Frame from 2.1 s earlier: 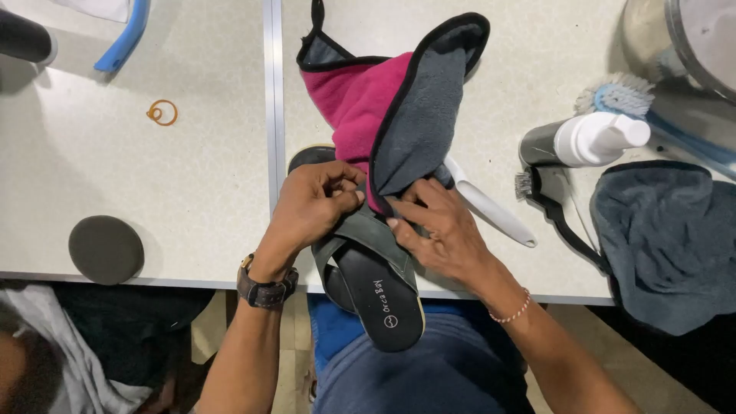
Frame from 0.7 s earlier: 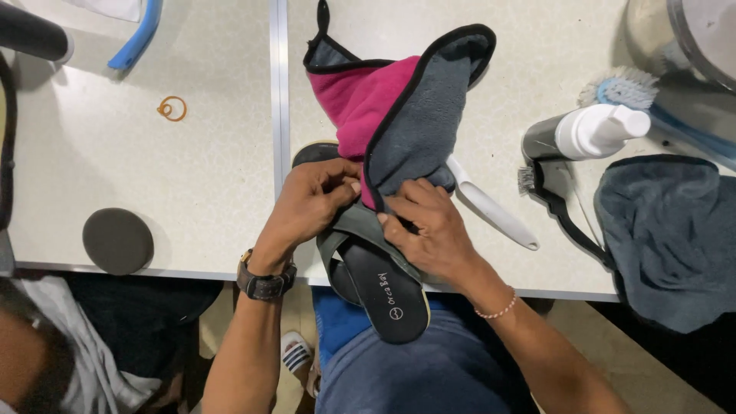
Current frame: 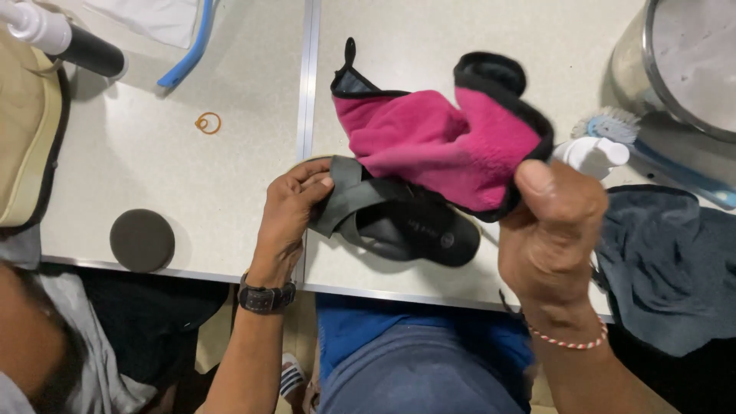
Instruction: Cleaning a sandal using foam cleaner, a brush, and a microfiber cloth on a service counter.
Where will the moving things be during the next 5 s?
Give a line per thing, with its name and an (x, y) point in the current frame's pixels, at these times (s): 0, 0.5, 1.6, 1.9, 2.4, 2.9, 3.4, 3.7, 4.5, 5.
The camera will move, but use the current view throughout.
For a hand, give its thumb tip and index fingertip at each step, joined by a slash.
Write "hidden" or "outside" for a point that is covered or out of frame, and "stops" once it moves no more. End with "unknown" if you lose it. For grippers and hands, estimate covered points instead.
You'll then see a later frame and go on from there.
black sandal with grey cross straps: (379, 213) (343, 200) (351, 192) (351, 196) (354, 195) (346, 196) (357, 188) (354, 186) (364, 194) (357, 200)
pink and grey microfiber cloth: (443, 138) (387, 183) (402, 151) (403, 147) (403, 146) (407, 152) (404, 143) (403, 140) (418, 157) (403, 164)
left hand: (333, 181)/(337, 163) (340, 223)/(318, 168) (334, 202)/(341, 204) (334, 190)/(336, 215) (342, 183)/(334, 217) (327, 203)/(344, 202) (346, 158)/(343, 191) (344, 160)/(336, 192) (343, 162)/(332, 193) (318, 169)/(323, 202)
right hand: (531, 176)/(505, 174) (389, 313)/(391, 314) (361, 246)/(363, 232) (358, 241)/(365, 227) (350, 238)/(364, 218) (349, 236)/(369, 227) (348, 215)/(369, 209) (351, 208)/(367, 207) (422, 264)/(415, 247) (419, 233)/(409, 249)

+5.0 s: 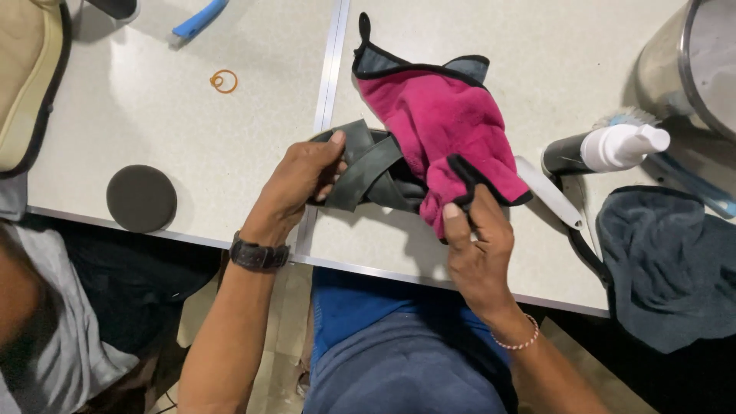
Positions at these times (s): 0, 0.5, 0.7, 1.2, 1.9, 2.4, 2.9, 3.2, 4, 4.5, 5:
black sandal with grey cross straps: (379, 168) (360, 167) (360, 168) (326, 151) (342, 146) (332, 134) (317, 157) (335, 147) (359, 170) (374, 139) (375, 135)
pink and grey microfiber cloth: (443, 129) (519, 116) (539, 36) outside (416, 83) (412, 92) (411, 93) (416, 96) (452, 104) (458, 110) (461, 107)
left hand: (343, 131)/(344, 167) (292, 171)/(302, 196) (281, 175)/(296, 197) (224, 181)/(248, 184) (329, 187)/(340, 195) (332, 183)/(351, 164) (321, 176)/(344, 153) (322, 177)/(347, 153) (325, 179)/(358, 149) (320, 172)/(352, 142) (332, 170)/(363, 141)
right hand: (452, 201)/(437, 218) (653, 203)/(675, 129) outside/(703, 2) (609, 18)/(577, 17) (373, 97)/(381, 111) (354, 185)/(343, 150) (332, 154)/(333, 105) (363, 193)/(358, 147) (385, 137)/(391, 139) (397, 206)/(404, 180) (394, 185)/(408, 184)

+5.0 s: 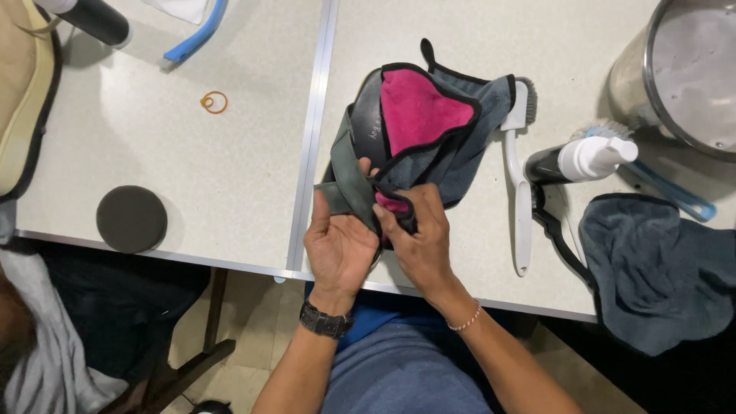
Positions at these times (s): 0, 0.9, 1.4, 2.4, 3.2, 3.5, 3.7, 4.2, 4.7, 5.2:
black sandal with grey cross straps: (357, 155) (357, 151) (357, 152) (357, 165) (317, 175) (300, 211) (358, 219) (401, 226) (389, 213) (375, 210)
pink and grey microfiber cloth: (435, 129) (438, 134) (434, 137) (443, 115) (461, 107) (457, 96) stops
black foam bottle with white pump: (577, 160) (577, 160) (577, 160) (577, 160) (577, 160) (577, 160) (577, 160) (577, 157) (523, 182) (473, 187)
left hand: (316, 191)/(346, 162) (333, 198)/(358, 168) (327, 195)/(359, 168) (329, 202)/(354, 177) (271, 195)/(291, 183) (293, 194)/(302, 202) (380, 192)/(333, 206) (428, 185)/(412, 154) (342, 216)/(366, 175) (337, 201)/(367, 169)
right hand: (377, 203)/(390, 201) (371, 201)/(392, 207) (371, 206)/(392, 208) (410, 143)/(412, 138) (444, 144)/(449, 125) (456, 221)/(472, 191) (556, 216)/(602, 192) (557, 148)/(604, 136) (497, 173)/(548, 141) (446, 167)/(493, 136)

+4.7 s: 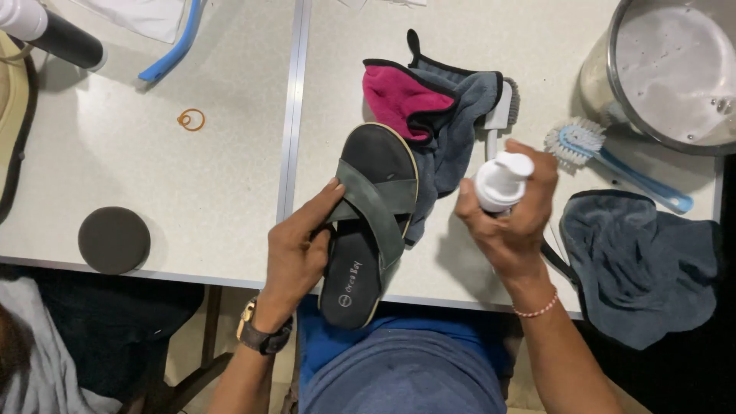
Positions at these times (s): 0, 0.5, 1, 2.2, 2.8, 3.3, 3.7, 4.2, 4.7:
black sandal with grey cross straps: (368, 224) (354, 223) (356, 211) (347, 212) (353, 212) (354, 213) (343, 221) (344, 234) (343, 234)
black foam bottle with white pump: (499, 187) (450, 194) (435, 178) (421, 175) (434, 190) (435, 200) (557, 187) (557, 158) (551, 161)
white long-handled brush: (492, 144) (492, 144) (492, 144) (492, 144) (492, 144) (492, 144) (492, 144) (492, 144) (489, 172)
left hand: (322, 230)/(342, 189) (317, 215)/(344, 183) (362, 232)/(345, 228) (364, 222)/(357, 245) (359, 222)/(353, 242) (357, 224)/(352, 245) (346, 234)/(304, 252) (356, 248)/(319, 259) (357, 247)/(344, 267)
right hand: (470, 182)/(515, 149) (421, 177)/(461, 147) (418, 180)/(413, 143) (406, 177)/(398, 150) (421, 195)/(415, 162) (420, 205)/(417, 173) (530, 171)/(579, 148) (534, 146)/(600, 122) (481, 230)/(503, 195)

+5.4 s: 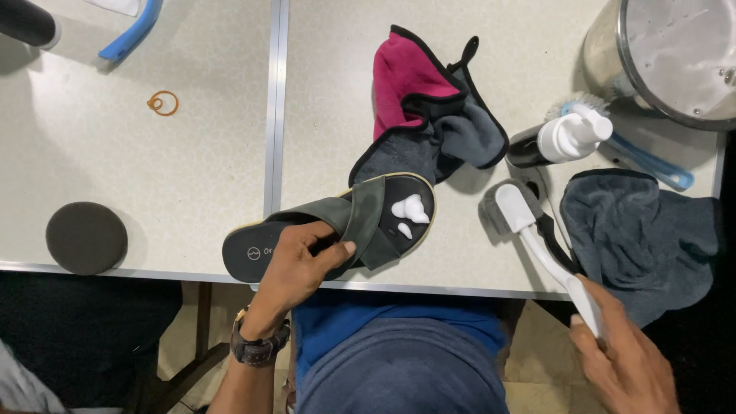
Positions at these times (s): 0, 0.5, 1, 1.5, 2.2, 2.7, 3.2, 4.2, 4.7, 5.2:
black sandal with grey cross straps: (333, 228) (336, 233) (335, 233) (333, 227) (338, 229) (341, 229) (341, 227) (364, 227) (364, 233) (361, 233)
white long-handled brush: (543, 253) (459, 242) (454, 236) (471, 270) (472, 233) (471, 253) (458, 245) (474, 239) (459, 253) (485, 244)
left hand: (353, 244)/(314, 258) (362, 238)/(329, 258) (358, 234)/(324, 258) (357, 232)/(352, 248) (359, 233)/(329, 257) (363, 234)/(321, 255) (360, 237)/(308, 255) (369, 235)/(333, 265) (377, 244)/(340, 267) (377, 247)/(338, 270)
right hand: (575, 320)/(575, 277) (491, 307)/(483, 261) (479, 303)/(473, 256) (496, 329)/(488, 288) (494, 293)/(489, 254) (500, 313)/(487, 266) (490, 289)/(473, 249) (494, 277)/(482, 243) (496, 283)/(465, 249) (525, 274)/(492, 242)

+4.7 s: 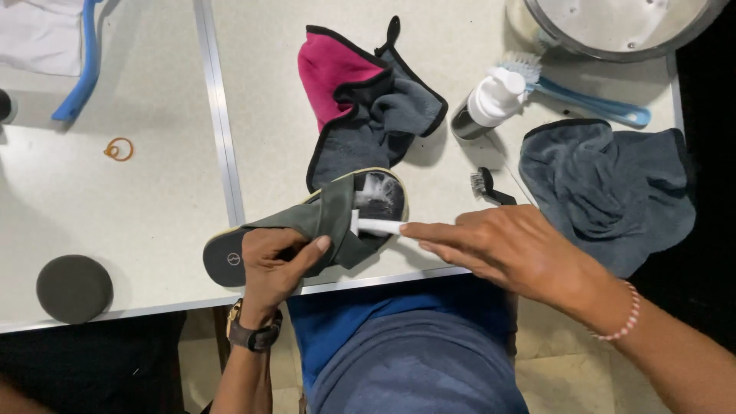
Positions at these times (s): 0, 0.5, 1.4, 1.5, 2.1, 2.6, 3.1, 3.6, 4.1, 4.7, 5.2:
white long-handled brush: (393, 228) (419, 214) (452, 228) (437, 227) (449, 214) (459, 224) (445, 214) (434, 223) (440, 220) (457, 235) (452, 276)
left hand: (324, 236)/(293, 265) (325, 239)/(291, 269) (319, 232)/(300, 258) (315, 228)/(300, 251) (345, 232)/(310, 188) (333, 215)/(310, 191) (321, 206)/(307, 179) (315, 206)/(309, 173) (317, 206)/(310, 177) stops
right hand: (444, 250)/(405, 224) (469, 237)/(435, 211) (498, 269)/(472, 216) (472, 267)/(458, 224) (502, 246)/(493, 239) (498, 242)/(492, 232) (470, 231)/(461, 211) (454, 243)/(476, 260) (447, 259)/(481, 258) (468, 275)/(495, 276) (461, 308)/(487, 309)

